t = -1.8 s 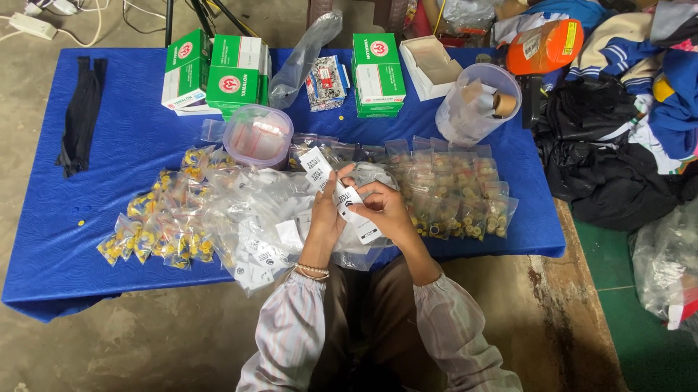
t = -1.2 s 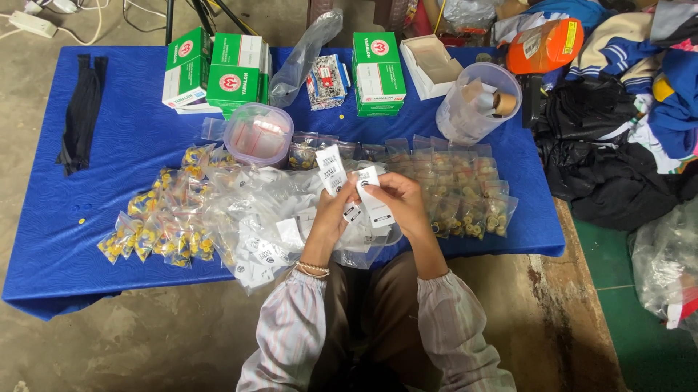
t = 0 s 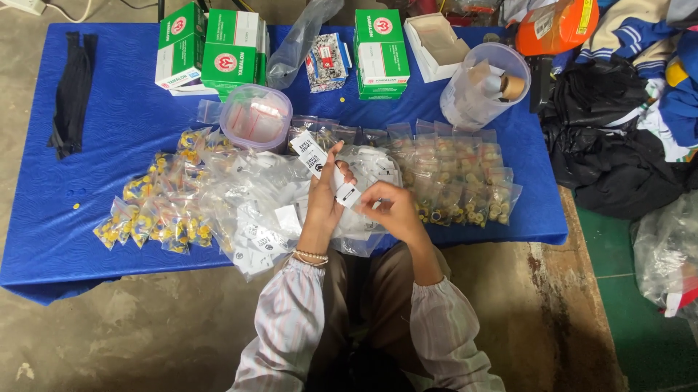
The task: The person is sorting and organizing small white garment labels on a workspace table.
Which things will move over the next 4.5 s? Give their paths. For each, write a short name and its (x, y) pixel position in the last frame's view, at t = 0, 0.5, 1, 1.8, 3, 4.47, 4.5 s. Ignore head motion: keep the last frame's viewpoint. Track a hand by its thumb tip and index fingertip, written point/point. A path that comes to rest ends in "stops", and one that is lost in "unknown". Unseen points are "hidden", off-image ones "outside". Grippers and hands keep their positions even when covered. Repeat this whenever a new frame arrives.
stack of white garment labels: (314, 158) (318, 156) (317, 156) (345, 160) (335, 160) (320, 160) (319, 158)
white garment label: hidden hidden hidden (391, 187) (378, 172) hidden hidden
left hand: (332, 156)/(342, 143) (334, 158)/(347, 149) (332, 158)/(348, 160) (367, 168)/(368, 176) (368, 169)/(365, 169) (325, 150)/(344, 161) (326, 151)/(344, 160)
right hand: (360, 206)/(360, 200) (394, 177)/(394, 172) (387, 187)/(391, 184) (384, 199)/(387, 181) (380, 185)/(380, 198) (353, 195)/(364, 188) (356, 194)/(365, 187)

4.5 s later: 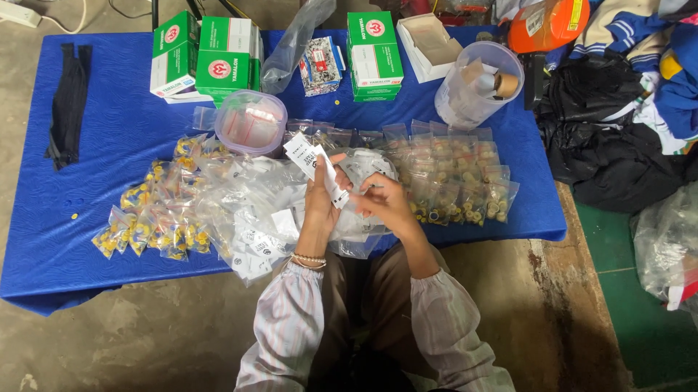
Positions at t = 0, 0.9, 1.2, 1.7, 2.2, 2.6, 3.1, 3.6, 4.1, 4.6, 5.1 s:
stack of white garment labels: (313, 163) (313, 159) (317, 159) (348, 167) (346, 171) (338, 169) (326, 162) (312, 160) (312, 162) (307, 174) (314, 165)
white garment label: hidden hidden (388, 177) (385, 189) (374, 188) (368, 186) (375, 185) (339, 175) hidden hidden hidden
left hand: (320, 156)/(338, 165) (329, 164)/(346, 161) (332, 163)/(350, 163) (377, 183)/(376, 173) (374, 176)/(369, 185) (375, 175)/(361, 188) (352, 165)/(354, 170) (324, 164)/(342, 151) (321, 159)/(336, 151) (308, 160)/(329, 148) (328, 168)/(339, 152)
right hand: (351, 198)/(360, 191) (364, 161)/(369, 157) (385, 178)/(387, 185) (393, 174)/(392, 180) (376, 187)/(378, 180) (381, 185)/(389, 180) (396, 176)/(399, 170) (345, 171)/(355, 168) (339, 182)/(345, 184) (343, 193)/(350, 186) (378, 209)/(366, 204)

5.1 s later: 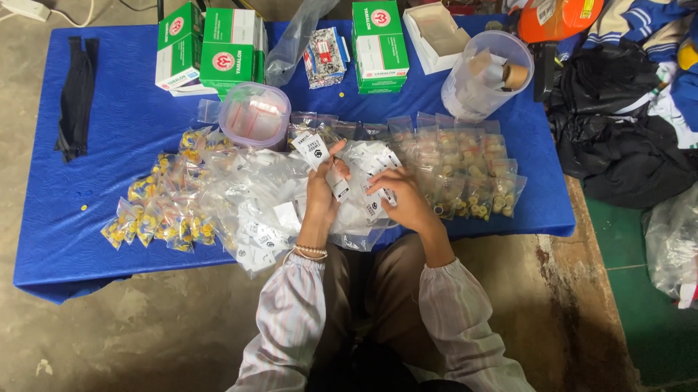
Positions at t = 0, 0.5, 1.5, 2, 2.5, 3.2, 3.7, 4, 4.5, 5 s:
stack of white garment labels: (317, 156) (320, 152) (317, 159) (317, 153) (329, 155) (312, 154) (314, 153) (333, 158) (337, 159) (341, 159)
white garment label: hidden hidden hidden hidden hidden hidden hidden (382, 184) (373, 167) (359, 173)
left hand: (331, 160)/(343, 143) (331, 153)/(352, 147) (326, 150)/(344, 142) (332, 155)/(350, 149) (343, 153)/(362, 153) (320, 150)/(345, 144) (325, 151)/(349, 147) (352, 159)/(362, 161) (365, 163)/(365, 167) (363, 149)/(362, 160)
right hand: (381, 201)/(369, 195) (374, 193)/(377, 187) (364, 183)/(369, 168) (379, 205)/(376, 198) (370, 169)/(378, 167) (365, 176)/(373, 168) (382, 198)/(380, 195) (382, 179)/(376, 172) (370, 174)/(372, 173) (358, 181)/(364, 174)

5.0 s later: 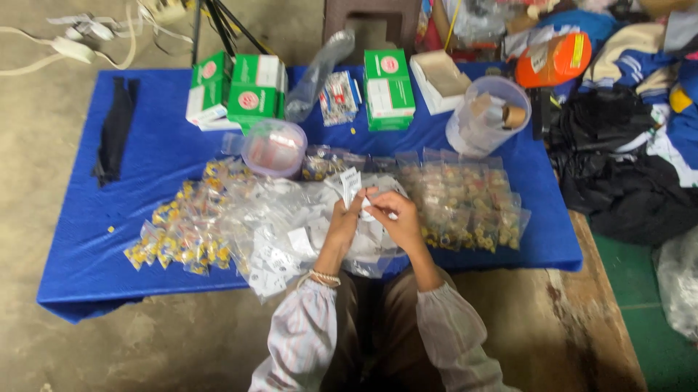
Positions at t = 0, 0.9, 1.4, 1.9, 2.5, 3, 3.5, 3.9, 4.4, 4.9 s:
stack of white garment labels: (350, 187) (330, 186) (339, 184) (328, 186) (327, 186) (327, 184) (329, 182) (339, 187) stops
white garment label: hidden hidden hidden hidden hidden hidden (397, 201) (359, 205) hidden hidden
white garment label: hidden hidden hidden hidden hidden hidden hidden hidden (393, 215) (373, 197)
left hand: (371, 178)/(369, 189) (368, 184)/(353, 182) (373, 181)/(368, 180) (336, 179)/(353, 172) (342, 185)/(353, 177) (344, 189)/(355, 180) (345, 187)/(355, 181) (363, 181)/(362, 191) (359, 183)/(356, 186) (372, 184)/(358, 193)
right hand: (366, 209)/(371, 202) (386, 217)/(381, 203) (355, 212)/(358, 207) (376, 206)/(379, 199) (385, 226)/(381, 218) (381, 240)/(386, 237) (398, 211)/(401, 207) (355, 213)/(355, 207) (384, 204)/(385, 207) (369, 202)/(374, 201)

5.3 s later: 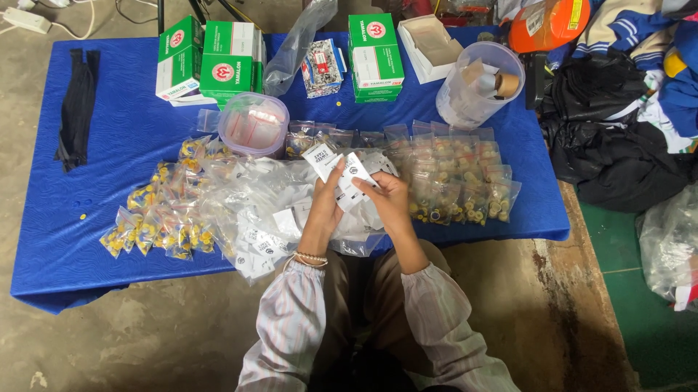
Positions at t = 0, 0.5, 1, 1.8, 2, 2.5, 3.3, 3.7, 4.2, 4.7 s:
stack of white garment labels: (325, 164) (321, 165) (332, 164) (316, 165) (315, 164) (340, 166) (329, 165) (340, 163) (334, 163) (311, 163)
white garment label: (356, 180) (365, 167) hidden hidden hidden hidden hidden hidden hidden hidden
white garment label: hidden hidden hidden hidden hidden (368, 167) (357, 169) (367, 174) (353, 189) hidden
left hand: (343, 157)/(341, 165) (335, 157)/(339, 166) (345, 158)/(353, 160) (330, 158)/(348, 166) (327, 158)/(346, 165) (371, 173)/(366, 176) (354, 162)/(347, 180) (367, 156)/(354, 162) (346, 157)/(350, 168) (323, 159)/(339, 151)
right hand: (350, 180)/(358, 184) (370, 172)/(372, 170) (342, 181)/(347, 183) (369, 194)/(366, 186) (371, 190)/(372, 190) (369, 179)/(366, 179) (370, 176)/(372, 166) (352, 177)/(360, 173) (348, 187)/(361, 178) (374, 203)/(362, 186)

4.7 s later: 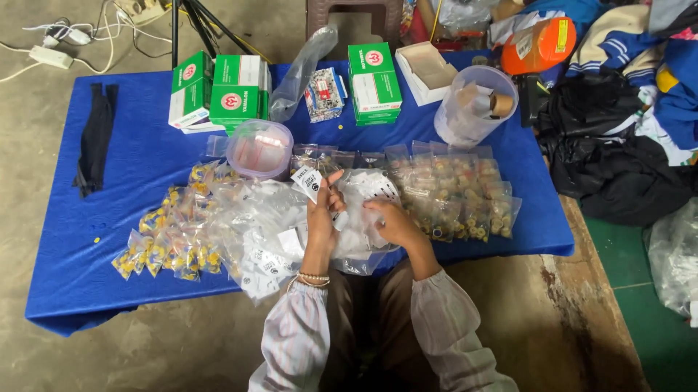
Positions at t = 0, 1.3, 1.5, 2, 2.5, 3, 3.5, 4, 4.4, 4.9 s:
stack of white garment labels: (312, 185) (314, 184) (330, 184) (319, 183) (327, 183) (316, 184) (315, 184) (314, 185) (330, 186) (329, 189)
white garment label: hidden (381, 214) (373, 191) (347, 191) hidden hidden hidden hidden hidden hidden
left hand: (324, 181)/(339, 173) (325, 184)/(342, 178) (345, 184)/(359, 188) (341, 175)/(338, 189) (334, 188)/(336, 194) (331, 183)/(347, 179) (329, 183)/(346, 180) (329, 184)/(346, 180) (343, 185)/(362, 190) (357, 193)/(354, 185)
right hand: (375, 222)/(363, 205) (390, 207)/(390, 211) (381, 184)/(384, 181) (362, 192)/(362, 182) (349, 204)/(356, 191) (364, 224)/(366, 214) (362, 226)/(358, 204) (363, 204)/(360, 196) (380, 198)/(378, 199) (372, 210)/(370, 208)

